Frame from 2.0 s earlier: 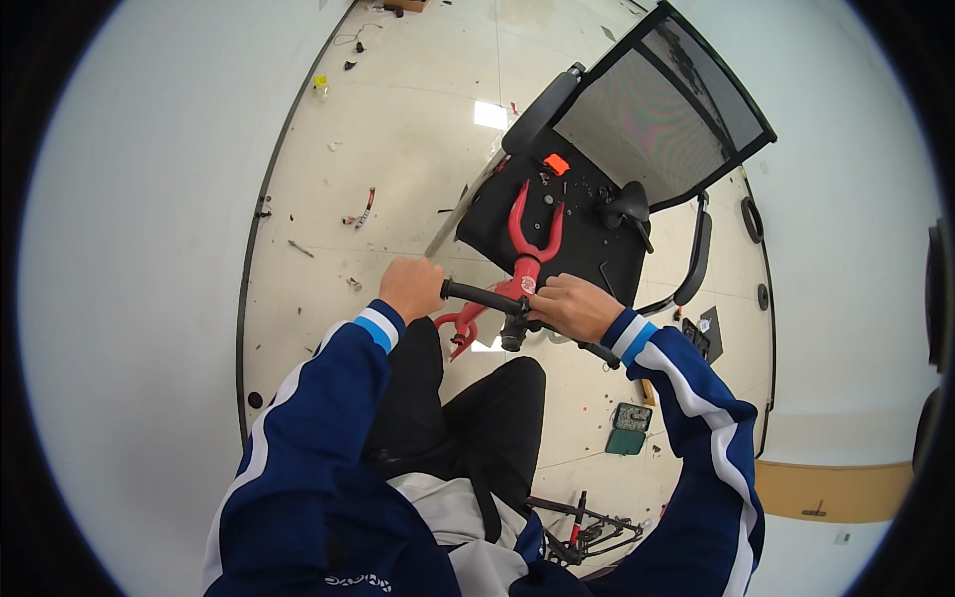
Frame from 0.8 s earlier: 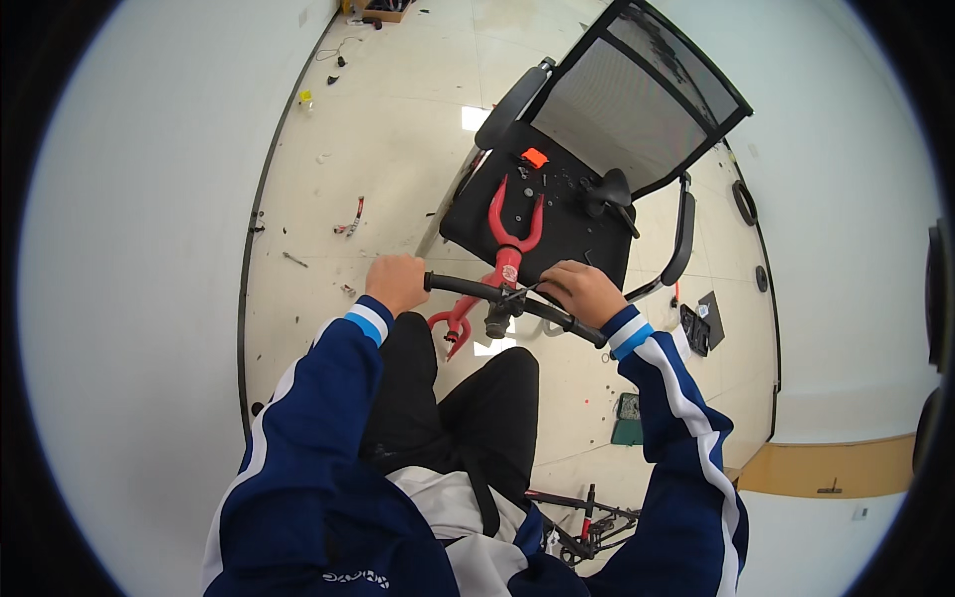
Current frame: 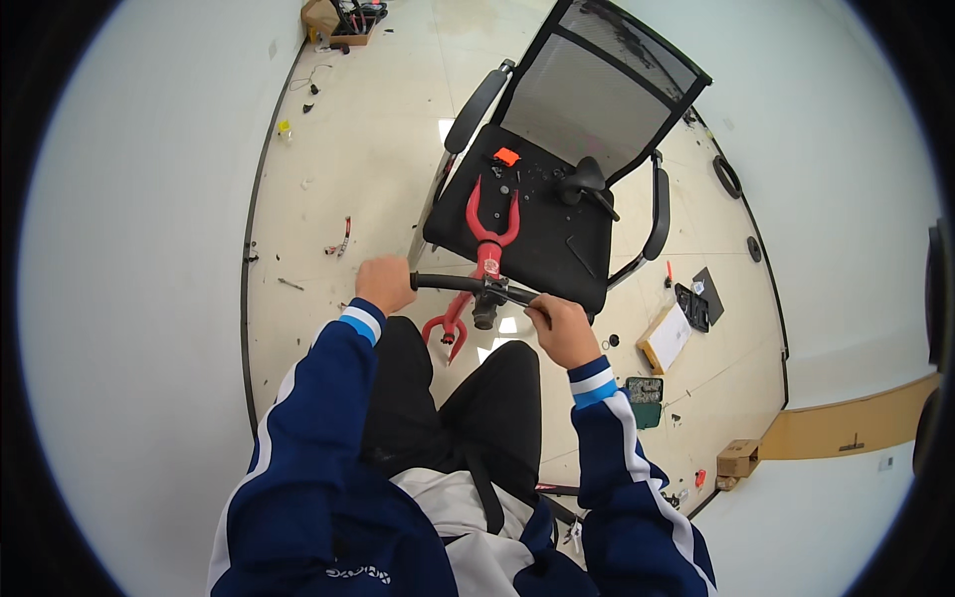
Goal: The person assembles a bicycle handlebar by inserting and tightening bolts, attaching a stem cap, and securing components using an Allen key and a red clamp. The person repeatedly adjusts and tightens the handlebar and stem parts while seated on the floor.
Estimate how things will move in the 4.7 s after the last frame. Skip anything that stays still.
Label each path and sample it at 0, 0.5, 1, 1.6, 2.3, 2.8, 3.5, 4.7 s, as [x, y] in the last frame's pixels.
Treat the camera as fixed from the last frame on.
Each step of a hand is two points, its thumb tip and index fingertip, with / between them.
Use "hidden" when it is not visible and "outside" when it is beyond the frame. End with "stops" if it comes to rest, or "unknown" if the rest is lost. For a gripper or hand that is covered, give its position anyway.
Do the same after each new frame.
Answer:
metal Allen key: [516, 301] [527, 299] [524, 292] [529, 294] [531, 293] [528, 285] [523, 276] [523, 288]
left hand: [405, 282]/[396, 279] [407, 289]/[399, 285] [404, 287]/[397, 282] [428, 287]/[426, 270] [425, 294]/[419, 283] [425, 295]/[417, 286] [424, 293]/[417, 285] [455, 300]/[414, 286]
right hand: [531, 311]/[535, 307] [549, 306]/[550, 300] [546, 300]/[542, 297] [554, 303]/[547, 302] [559, 292]/[552, 292] [552, 281]/[546, 281] [545, 267]/[538, 265] [540, 284]/[547, 281]

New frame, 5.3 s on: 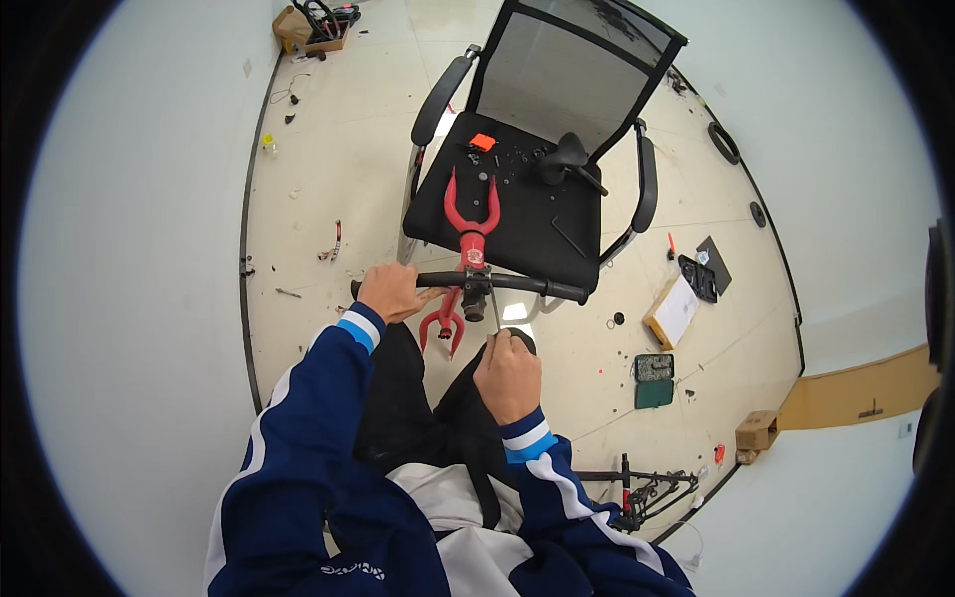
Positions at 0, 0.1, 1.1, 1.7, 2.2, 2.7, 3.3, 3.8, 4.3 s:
metal Allen key: [495, 312] [492, 310] hidden hidden hidden hidden [490, 355] [478, 318] [501, 265]
left hand: [445, 293]/[401, 284] [442, 293]/[398, 284] [430, 289]/[386, 288] [431, 292]/[388, 288] [429, 288]/[381, 282] [426, 290]/[381, 286] [484, 368]/[491, 360] [473, 321]/[474, 302] [418, 289]/[390, 275]
right hand: [490, 341]/[497, 341] [487, 341]/[493, 340] [449, 339]/[466, 309] [428, 332]/[442, 323] [430, 332]/[447, 331] [443, 316]/[456, 317] [548, 363]/[537, 381] [487, 328]/[488, 318] [508, 269]/[509, 268]

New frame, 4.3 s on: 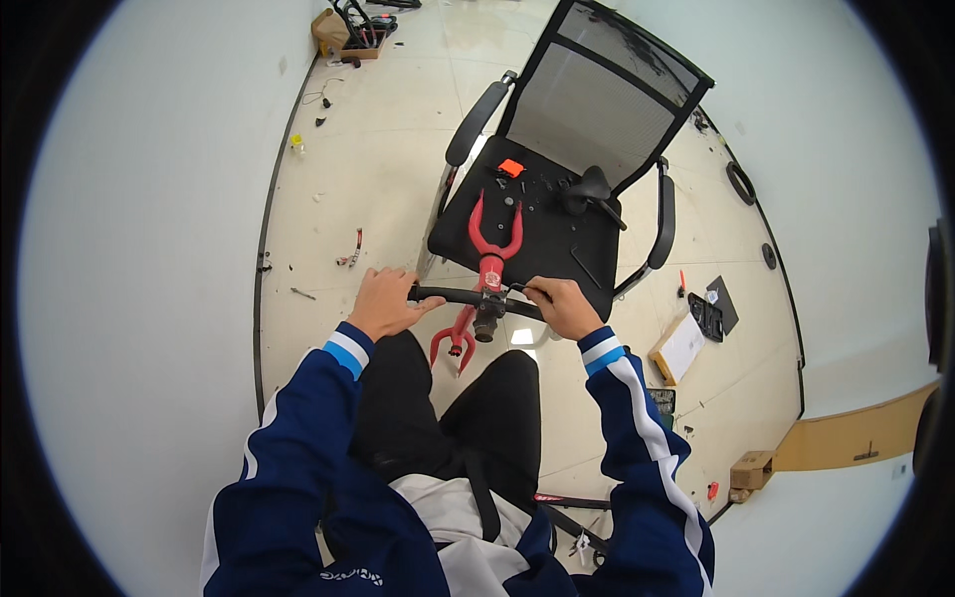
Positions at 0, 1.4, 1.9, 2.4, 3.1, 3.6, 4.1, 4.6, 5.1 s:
metal Allen key: [522, 287] [519, 291] hidden hidden [514, 306] [513, 306] [520, 311] [529, 316] [518, 311]
left hand: [439, 303]/[412, 286] [432, 297]/[399, 293] [416, 306]/[396, 288] [412, 299]/[396, 277] [430, 305]/[405, 280] [429, 302]/[402, 292] [439, 309]/[410, 302] [446, 310]/[415, 303] [437, 307]/[404, 299]
right hand: [529, 291]/[530, 291] [525, 291]/[527, 294] [578, 339]/[578, 344] [543, 331]/[536, 337] [516, 312]/[521, 317] [512, 312]/[519, 317] [518, 321]/[525, 324] [527, 319]/[534, 328] [515, 317]/[521, 325]

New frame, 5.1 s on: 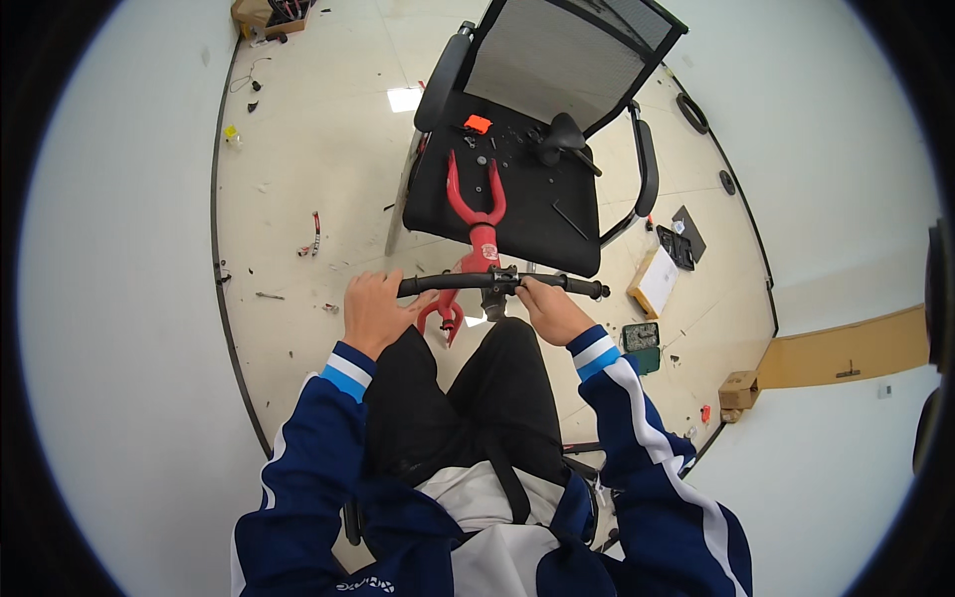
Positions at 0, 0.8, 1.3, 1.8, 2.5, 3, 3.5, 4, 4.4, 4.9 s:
metal Allen key: [519, 282] hidden hidden hidden hidden hidden hidden [522, 283] [542, 315] [547, 322]
left hand: [433, 293]/[395, 291] [433, 293]/[394, 290] [431, 292]/[392, 290] [431, 291]/[390, 291] [431, 290]/[390, 290] [430, 298]/[389, 302] [434, 294]/[390, 297] [448, 294]/[395, 288] [458, 291]/[411, 293] [457, 290]/[410, 289]
right hand: [518, 290]/[523, 296] [517, 294]/[529, 280] [531, 287]/[538, 286] [520, 285]/[516, 275] [514, 286]/[517, 282] [502, 289]/[514, 298] [520, 277]/[523, 292] [524, 289]/[525, 300] stops

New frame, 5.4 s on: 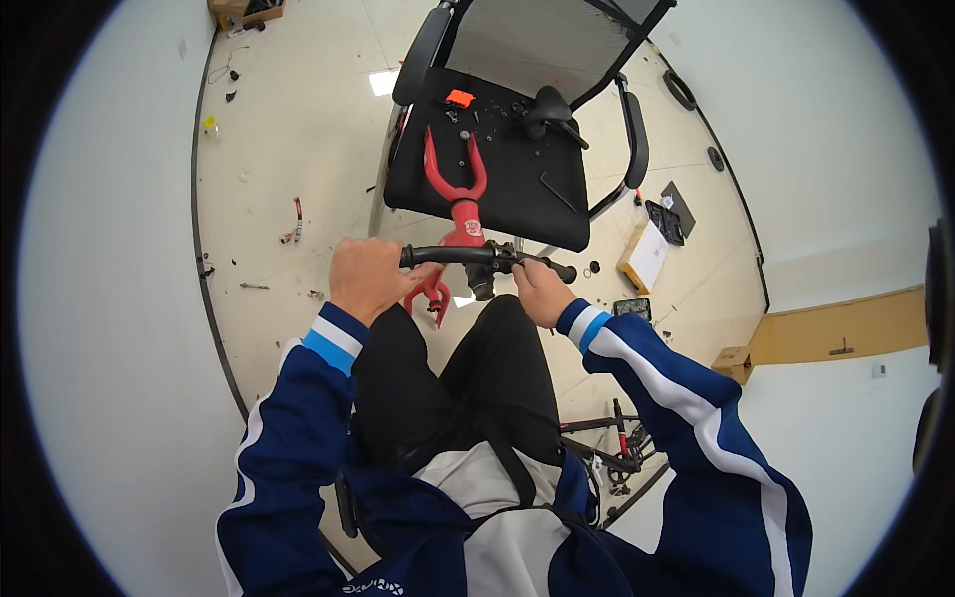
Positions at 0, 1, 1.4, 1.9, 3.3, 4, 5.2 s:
metal Allen key: [516, 264] [530, 266] [520, 250] hidden [495, 249] [499, 234] [518, 247]
left hand: [440, 268]/[385, 267] [418, 270]/[366, 272] [417, 271]/[370, 275] [405, 274]/[369, 274] [482, 259]/[489, 249] [475, 243]/[478, 234] [385, 246]/[363, 258]
right hand: [513, 266]/[519, 279] [554, 274]/[546, 279] [551, 240]/[539, 241] [401, 273]/[399, 268] [501, 260]/[495, 254] [498, 233]/[493, 227] [546, 257]/[542, 251]

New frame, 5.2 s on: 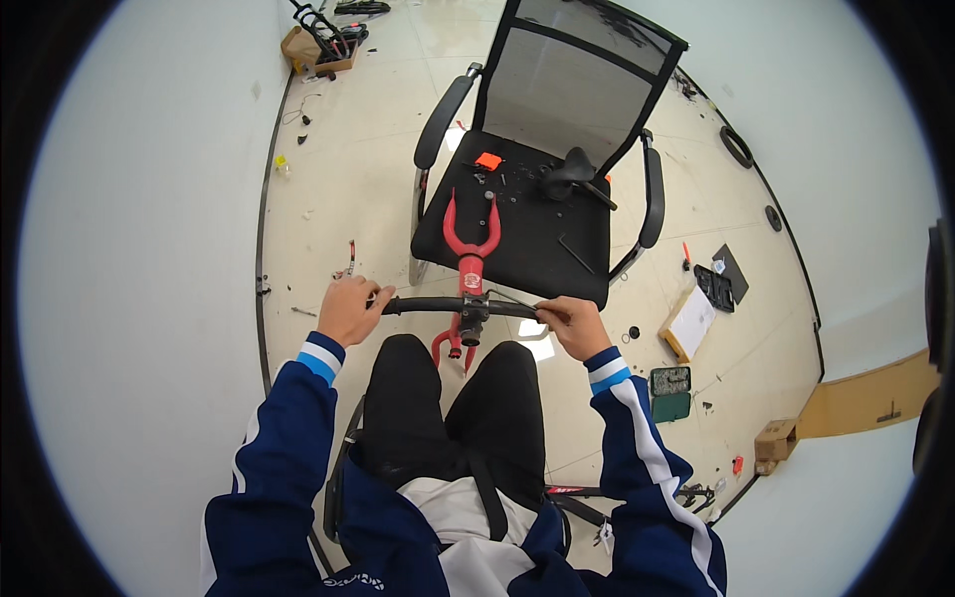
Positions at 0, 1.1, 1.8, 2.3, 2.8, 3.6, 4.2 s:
metal Allen key: [513, 300] [490, 267] [502, 299] [497, 295] [497, 301] [495, 296] [488, 295]
left hand: [392, 289]/[378, 297] [399, 292]/[378, 309] [394, 288]/[375, 302] [483, 292]/[484, 287] [484, 299]/[484, 289] [481, 312]/[471, 290] [469, 289]/[473, 284]
right hand: [540, 312]/[538, 306] [488, 245]/[489, 244] [508, 314]/[516, 308] [506, 306]/[506, 307] [502, 311]/[500, 313] [507, 304]/[504, 299] [501, 304]/[497, 302]

